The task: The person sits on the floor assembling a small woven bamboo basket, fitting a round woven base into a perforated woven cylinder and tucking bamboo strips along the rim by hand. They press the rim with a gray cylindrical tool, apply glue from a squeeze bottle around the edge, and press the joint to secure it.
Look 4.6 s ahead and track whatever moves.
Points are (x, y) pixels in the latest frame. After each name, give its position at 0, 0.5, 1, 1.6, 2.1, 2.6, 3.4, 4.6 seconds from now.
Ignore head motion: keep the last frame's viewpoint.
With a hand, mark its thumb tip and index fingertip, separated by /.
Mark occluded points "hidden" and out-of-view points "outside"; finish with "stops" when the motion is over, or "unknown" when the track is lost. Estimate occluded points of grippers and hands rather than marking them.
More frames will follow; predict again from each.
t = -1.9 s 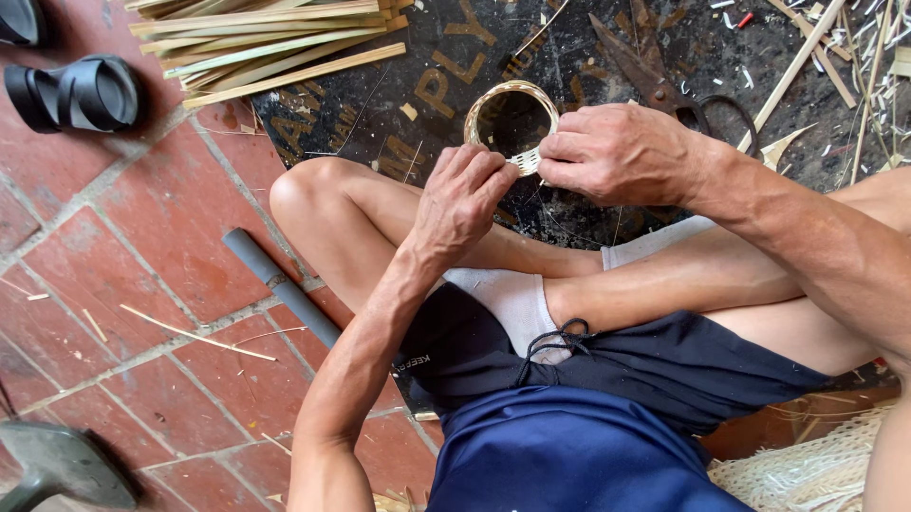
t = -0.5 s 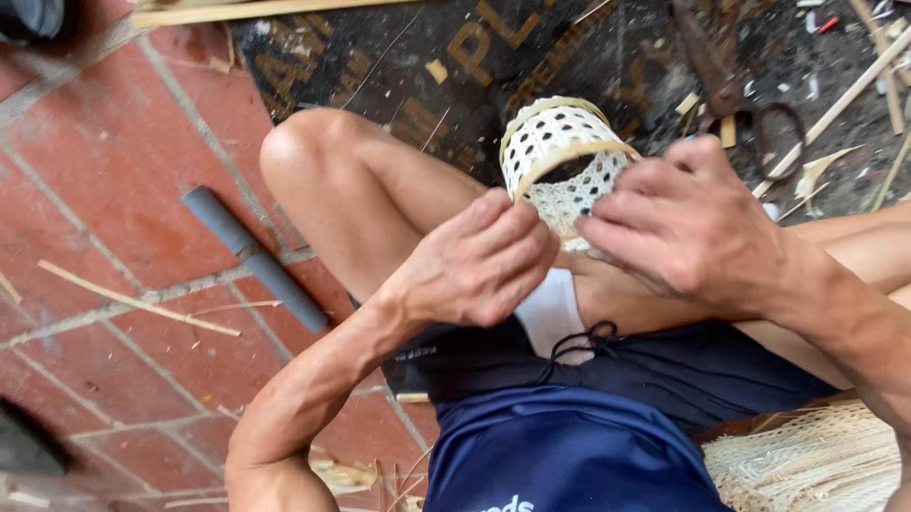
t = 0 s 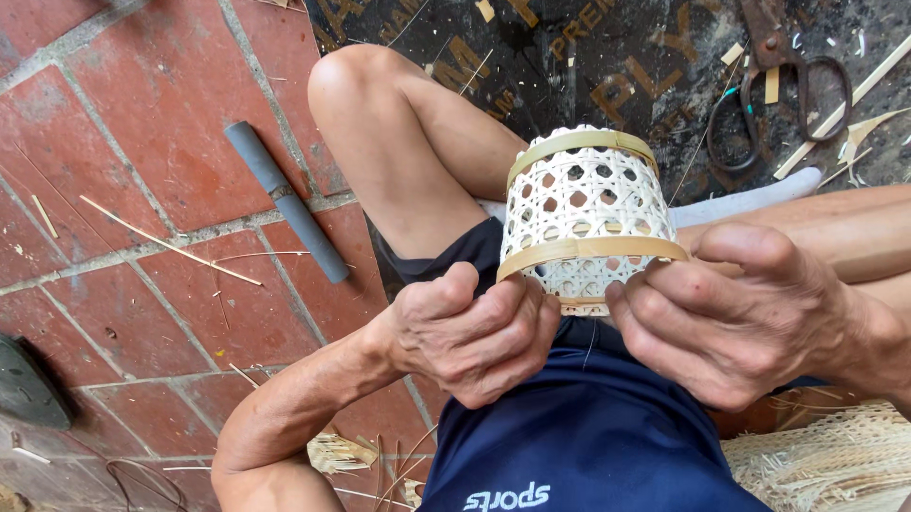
perforated woven bamboo cylinder: (587, 220) (582, 229) (560, 207) (547, 203) (543, 204) (541, 220) (541, 194) (608, 61)
left hand: (513, 331)/(542, 295) (537, 314)/(550, 310) (531, 283)/(540, 260) (521, 270)/(527, 256) (523, 274)/(533, 253) (521, 284)/(524, 276) (522, 261)/(541, 241) (579, 59)/(561, 8)
right hand: (640, 313)/(624, 286) (640, 318)/(629, 301) (603, 277)/(598, 260) (594, 273)/(572, 249) (591, 275)/(572, 258) (590, 293)/(573, 276) (576, 254)/(565, 240) (664, 28)/(668, 17)

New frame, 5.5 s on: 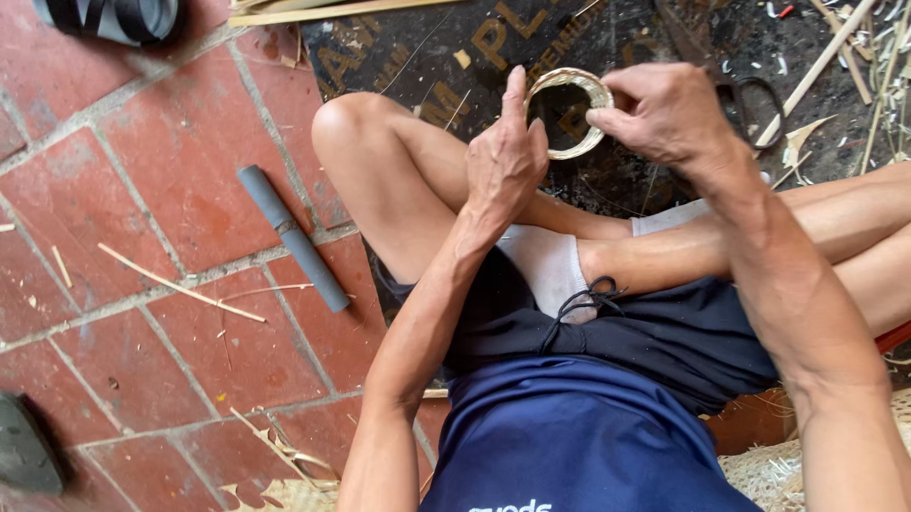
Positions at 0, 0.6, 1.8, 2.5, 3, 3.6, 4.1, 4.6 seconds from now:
perforated woven bamboo cylinder: (568, 114) (565, 138) (554, 136) (563, 103) (593, 124) (583, 111) (582, 93) (585, 89)
round woven bamboo base: hidden hidden hidden hidden hidden (643, 33) (591, 90) (586, 87)
left hand: (536, 123)/(511, 68) (563, 95)/(535, 102) (515, 129)/(522, 99) (530, 105)/(523, 84) (560, 135)/(553, 112) (541, 111)/(537, 90) (546, 99)/(540, 69) (551, 104)/(546, 72)
right hand: (591, 105)/(608, 87) (584, 108)/(592, 107) (628, 115)/(637, 102) outside unknown

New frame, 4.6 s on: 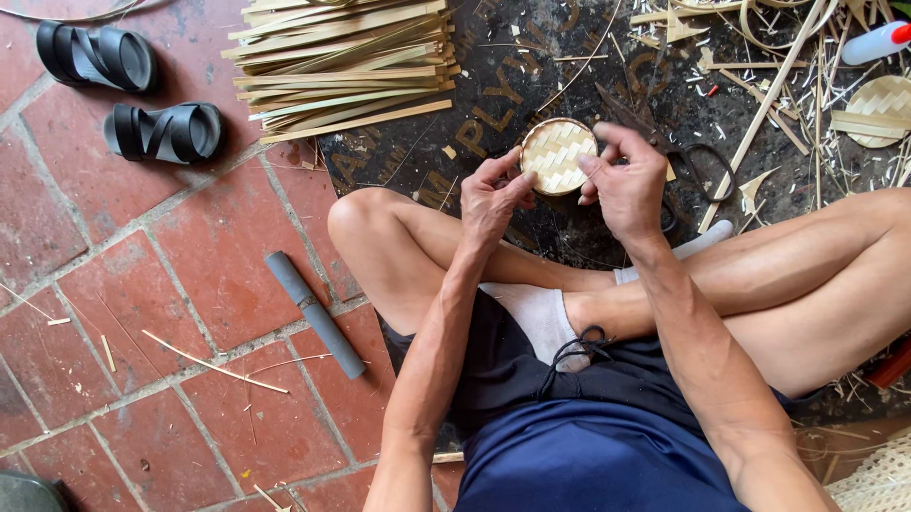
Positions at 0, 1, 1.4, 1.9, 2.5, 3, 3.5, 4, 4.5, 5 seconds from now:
perforated woven bamboo cylinder: (558, 158) (558, 163) (559, 163) (561, 173) (561, 176) (548, 182) (556, 188) (560, 230) stops
round woven bamboo base: (558, 156) (558, 161) (559, 162) (561, 172) (561, 175) (548, 181) (556, 187) (570, 265) stops
left hand: (531, 173)/(524, 147) (550, 183)/(526, 154) (542, 170)/(525, 153) (530, 164)/(527, 153) (531, 161)/(530, 147) (522, 174)/(519, 170) (529, 177)/(523, 178) (552, 267)/(544, 258) (561, 269)/(551, 257) (571, 266)/(561, 260)
right hand: (582, 157)/(593, 130) (558, 156)/(588, 145) (578, 145)/(590, 128) (575, 149)/(582, 142) (582, 150)/(586, 140) (573, 152)/(575, 143) (567, 162)/(570, 152) (593, 261)/(598, 241) (587, 270)/(598, 248) (585, 268)/(592, 251)

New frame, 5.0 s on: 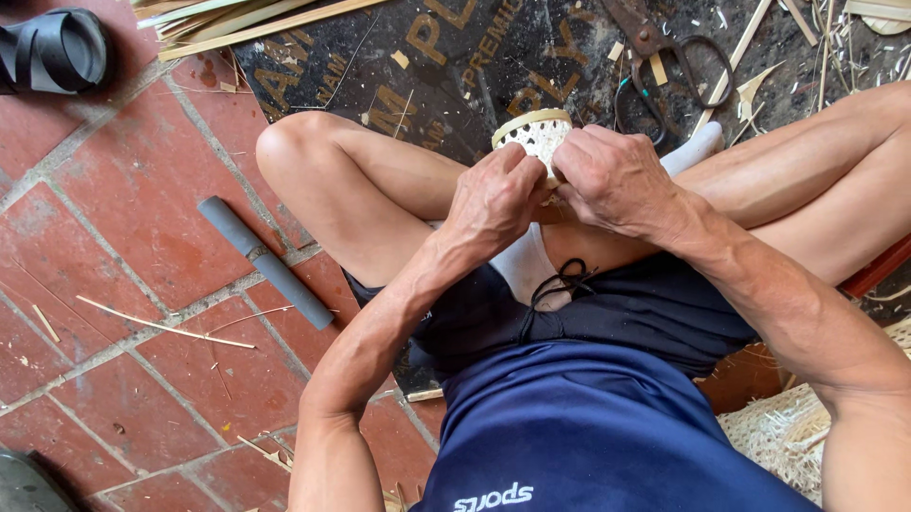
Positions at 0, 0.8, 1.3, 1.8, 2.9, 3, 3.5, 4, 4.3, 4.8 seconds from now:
perforated woven bamboo cylinder: (535, 146) (541, 154) (534, 122) (536, 121) (534, 161) (538, 168) (536, 193) (564, 226) (562, 237) (551, 233)
round woven bamboo base: (546, 194) (547, 190) (534, 122) (535, 120) hidden hidden hidden hidden hidden (559, 226)
left hand: (546, 188)/(535, 182) (525, 181)/(512, 170) (506, 138)/(492, 120) (508, 132)/(497, 110) (542, 213)/(526, 117) (548, 216)/(539, 126) (543, 242)/(508, 134) (563, 276)/(552, 188) (576, 286)/(551, 195) (560, 264)/(521, 199)
right hand: (561, 189)/(569, 169) (569, 184)/(585, 156) (560, 134)/(574, 112) (565, 120)/(576, 79) (571, 173)/(574, 152) (573, 169)/(578, 155) (586, 213)/(583, 191) (601, 228)/(615, 221) (604, 244)/(613, 242) (562, 284)/(575, 269)

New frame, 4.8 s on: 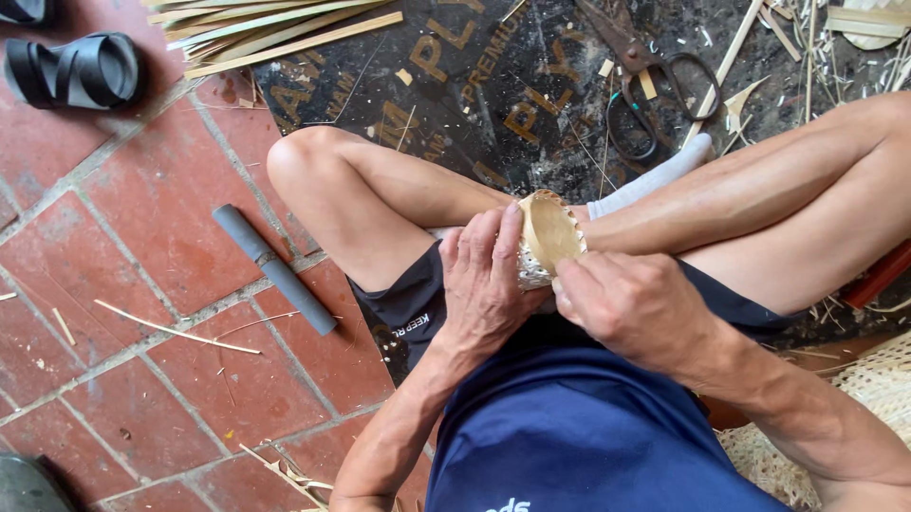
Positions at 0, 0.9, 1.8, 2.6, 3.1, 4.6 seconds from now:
perforated woven bamboo cylinder: (547, 242) (526, 133) (521, 128) (509, 113) (514, 100) (522, 66)
round woven bamboo base: (554, 235) (526, 133) (522, 128) (509, 113) (514, 100) (522, 64)
left hand: (557, 274)/(516, 208) (494, 125)/(490, 112) (500, 148)/(485, 108) (481, 134)/(467, 102) (488, 119)/(473, 87) (474, 116)/(483, 96)
right hand: (557, 291)/(569, 277) (554, 97)/(557, 88) (546, 130)/(554, 105) (538, 112)/(541, 94) (544, 98)/(539, 82) outside

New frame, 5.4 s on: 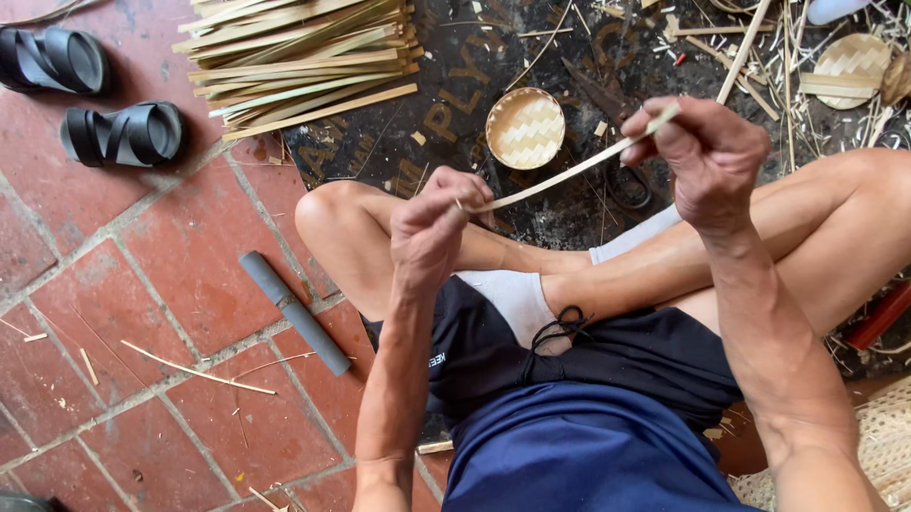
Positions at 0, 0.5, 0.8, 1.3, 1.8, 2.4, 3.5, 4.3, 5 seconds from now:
round woven bamboo base: (525, 128) (525, 128) (525, 128) (525, 128) (525, 128) (525, 128) (525, 128) (525, 128) (498, 110)
curved bamboo rim strip: (567, 174) (572, 180) (536, 142) (558, 179) (582, 224) (561, 152) (527, 101) (536, 97) (641, 50)
left hand: (460, 211)/(475, 201) (467, 213)/(479, 202) (511, 254)/(516, 236) (514, 245)/(511, 228) (470, 202)/(482, 194) (522, 240)/(521, 228) (518, 190)/(523, 177) (511, 190)/(489, 148) (503, 163)/(494, 86)
right hand: (666, 127)/(655, 110) (666, 126)/(652, 103) (602, 203)/(595, 185) (616, 239)/(614, 226) (700, 202)/(699, 182) (613, 219)/(602, 206) (568, 182)/(562, 173) (569, 178)/(570, 169) (620, 101)/(627, 105)

